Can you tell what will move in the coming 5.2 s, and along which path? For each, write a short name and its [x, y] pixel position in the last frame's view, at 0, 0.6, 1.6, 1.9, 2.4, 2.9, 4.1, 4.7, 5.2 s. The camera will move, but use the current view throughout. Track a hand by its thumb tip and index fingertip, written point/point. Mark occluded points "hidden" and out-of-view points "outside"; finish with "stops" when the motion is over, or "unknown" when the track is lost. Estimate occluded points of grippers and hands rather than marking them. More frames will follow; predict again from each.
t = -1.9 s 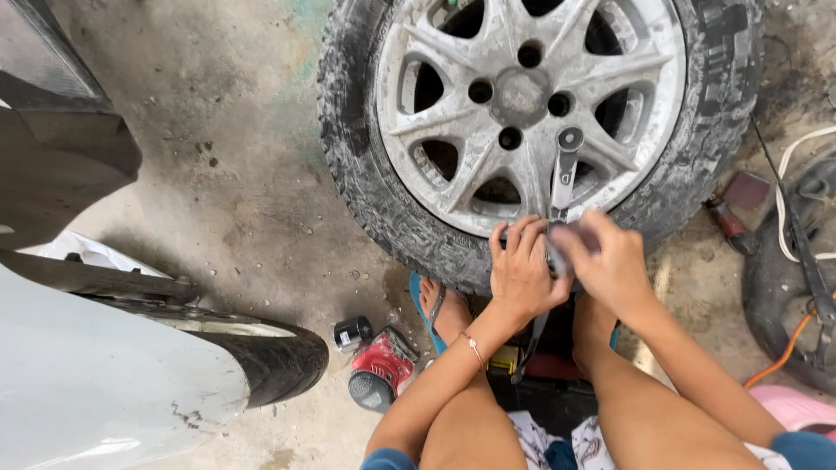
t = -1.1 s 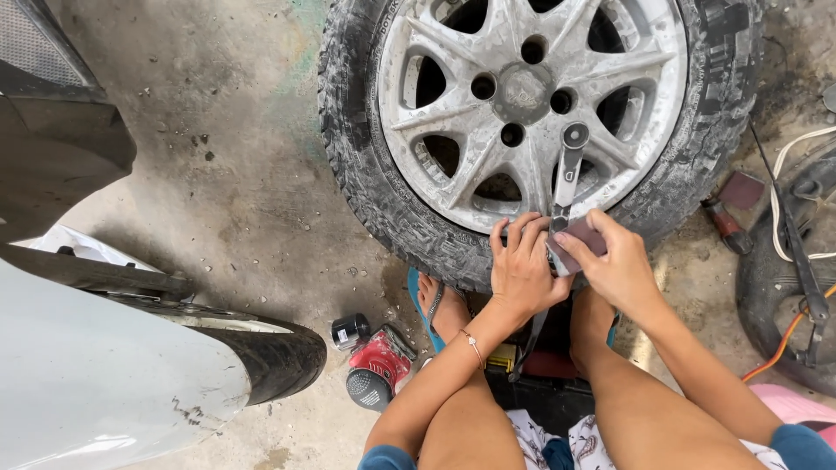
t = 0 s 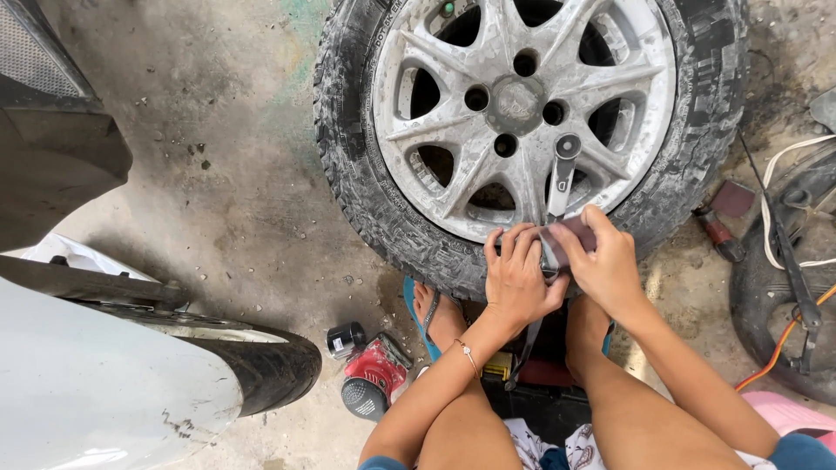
partly sanded metal wiper arm: [554, 225] [551, 224] [551, 225] [551, 224] [552, 227] [550, 251] stops
maroon and gray sandpaper piece: [566, 242] [562, 236] [562, 243] [563, 243] [561, 249] [567, 228] [569, 236] [606, 219] [581, 230]
right hand: [550, 230]/[576, 244] [540, 228]/[564, 240] [545, 233]/[571, 246] [538, 237]/[566, 247] [547, 243]/[572, 248] [555, 216]/[578, 233] [553, 224]/[581, 240] [588, 199]/[614, 216] [564, 219]/[592, 238]

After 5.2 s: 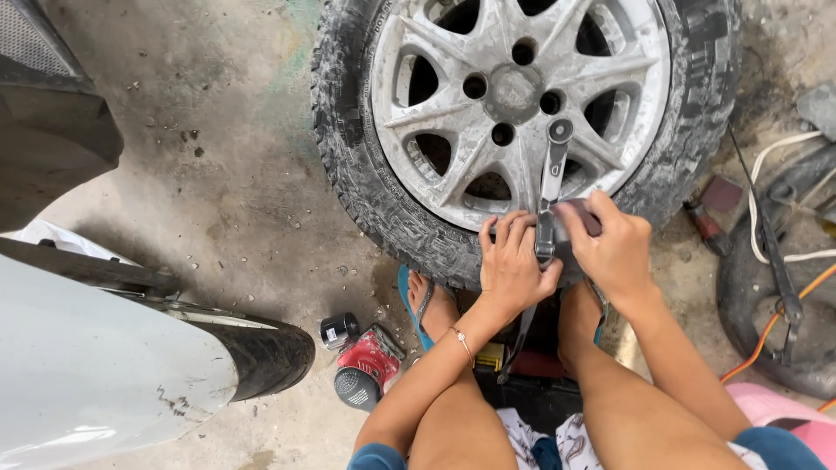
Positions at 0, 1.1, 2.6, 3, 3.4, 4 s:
partly sanded metal wiper arm: [545, 235] [546, 217] [545, 218] [542, 242] stops
maroon and gray sandpaper piece: [576, 218] [549, 245] [549, 243] [553, 215] [553, 222] [550, 211]
right hand: [559, 207]/[587, 226] [546, 278]/[563, 245] [540, 226]/[566, 248] [541, 196]/[565, 221] [539, 208]/[567, 225] [536, 196]/[562, 214]

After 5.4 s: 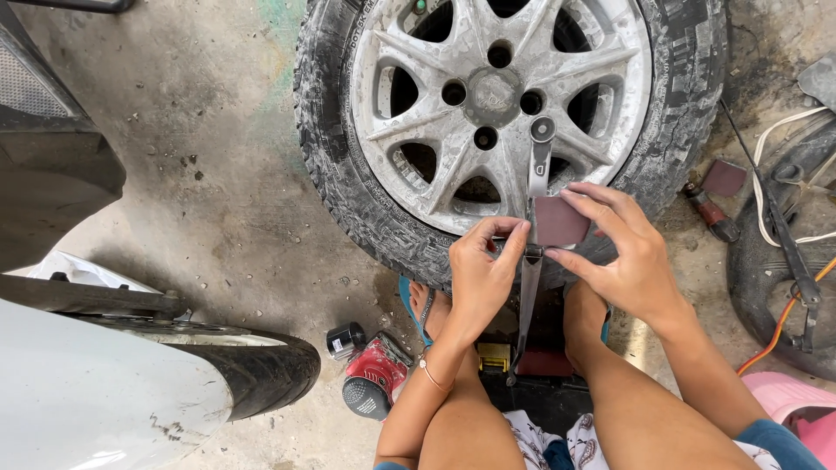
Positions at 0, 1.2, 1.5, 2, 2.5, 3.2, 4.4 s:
partly sanded metal wiper arm: [533, 243] [532, 237] [531, 243] [533, 241] [531, 224] [532, 225] [535, 237]
maroon and gray sandpaper piece: [560, 221] [570, 237] [555, 224] [550, 234] [554, 263] [548, 262] [557, 238]
left hand: [522, 224]/[527, 229] [543, 261]/[513, 215] [560, 249]/[520, 238] [547, 258]/[523, 240] [539, 261]/[527, 243] [539, 264]/[525, 242] [543, 258]/[525, 244]
right hand: [551, 247]/[564, 192] [544, 214]/[559, 213] [529, 217]/[557, 218] [527, 215]/[552, 221] [528, 238]/[556, 237] [520, 245]/[547, 246] [530, 214]/[563, 222]

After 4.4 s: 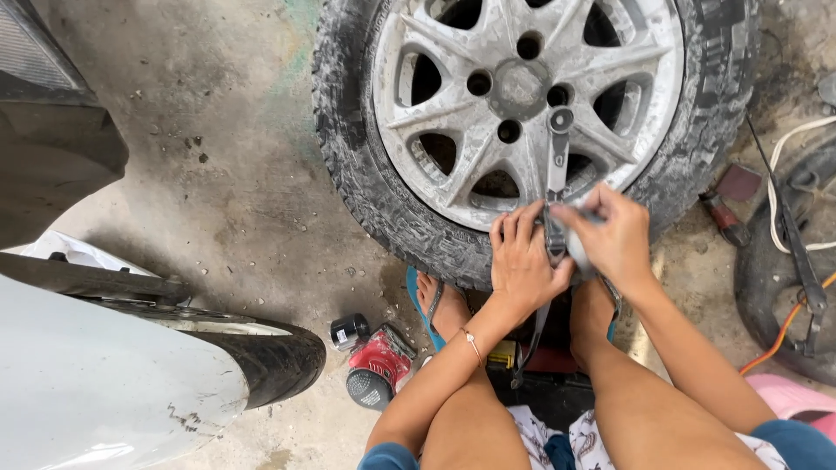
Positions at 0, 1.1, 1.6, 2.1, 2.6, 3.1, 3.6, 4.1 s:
maroon and gray sandpaper piece: [576, 236] [576, 246] [559, 218] [569, 238] [561, 216] [569, 226] [573, 237] [561, 210]
right hand: [550, 212]/[583, 221] [550, 224]/[577, 224] [536, 201]/[569, 206] [550, 216]/[577, 216] [546, 196]/[573, 204] [547, 208]/[579, 214] [550, 215]/[578, 226] [545, 189]/[573, 199]

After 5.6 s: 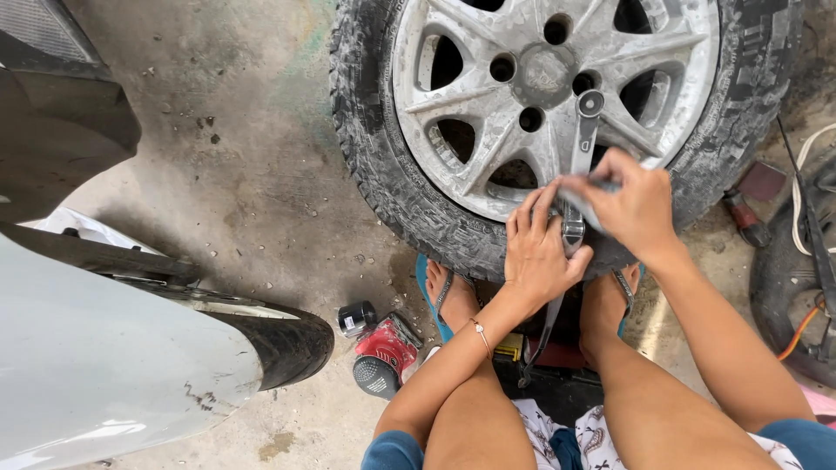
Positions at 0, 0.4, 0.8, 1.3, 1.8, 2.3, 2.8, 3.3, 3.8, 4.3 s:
partly sanded metal wiper arm: [572, 226] [573, 227] [572, 216] [570, 232] [573, 228] [571, 222] [568, 210] [571, 201] [566, 237] [569, 236]
maroon and gray sandpaper piece: [581, 202] [588, 210] [594, 242] [581, 227] [585, 214] [645, 208] [597, 245] [591, 241] [579, 228] [582, 218]
right hand: [559, 183]/[592, 190] [565, 195]/[597, 204] [571, 223]/[604, 227] [552, 212]/[587, 212] [559, 197]/[592, 205] [642, 166]/[630, 208] [566, 215]/[591, 206] [565, 214]/[593, 221] [558, 198]/[589, 206] [567, 182]/[601, 189]

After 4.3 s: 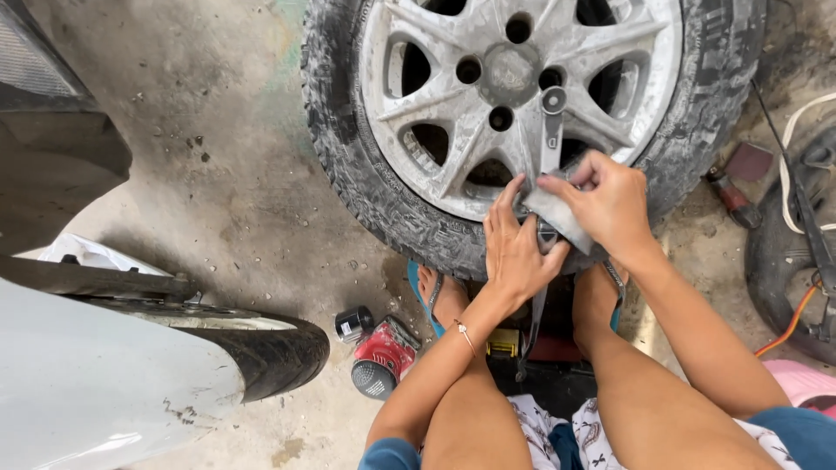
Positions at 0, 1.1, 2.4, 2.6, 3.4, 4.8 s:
partly sanded metal wiper arm: [546, 232] [545, 198] [547, 216] [543, 231] [538, 222] [522, 227]
maroon and gray sandpaper piece: [558, 214] [562, 239] [624, 165] [553, 208] [625, 196] [536, 211]
left hand: [561, 241]/[539, 228] [556, 243]/[545, 221] [556, 240]/[540, 234] [558, 242]/[543, 222] [555, 230]/[529, 220] [541, 242]/[499, 223]
right hand: [540, 180]/[574, 184] [544, 207]/[572, 217] [617, 151]/[621, 152] [540, 195]/[556, 188] [620, 174]/[613, 168] [527, 206]/[544, 206]

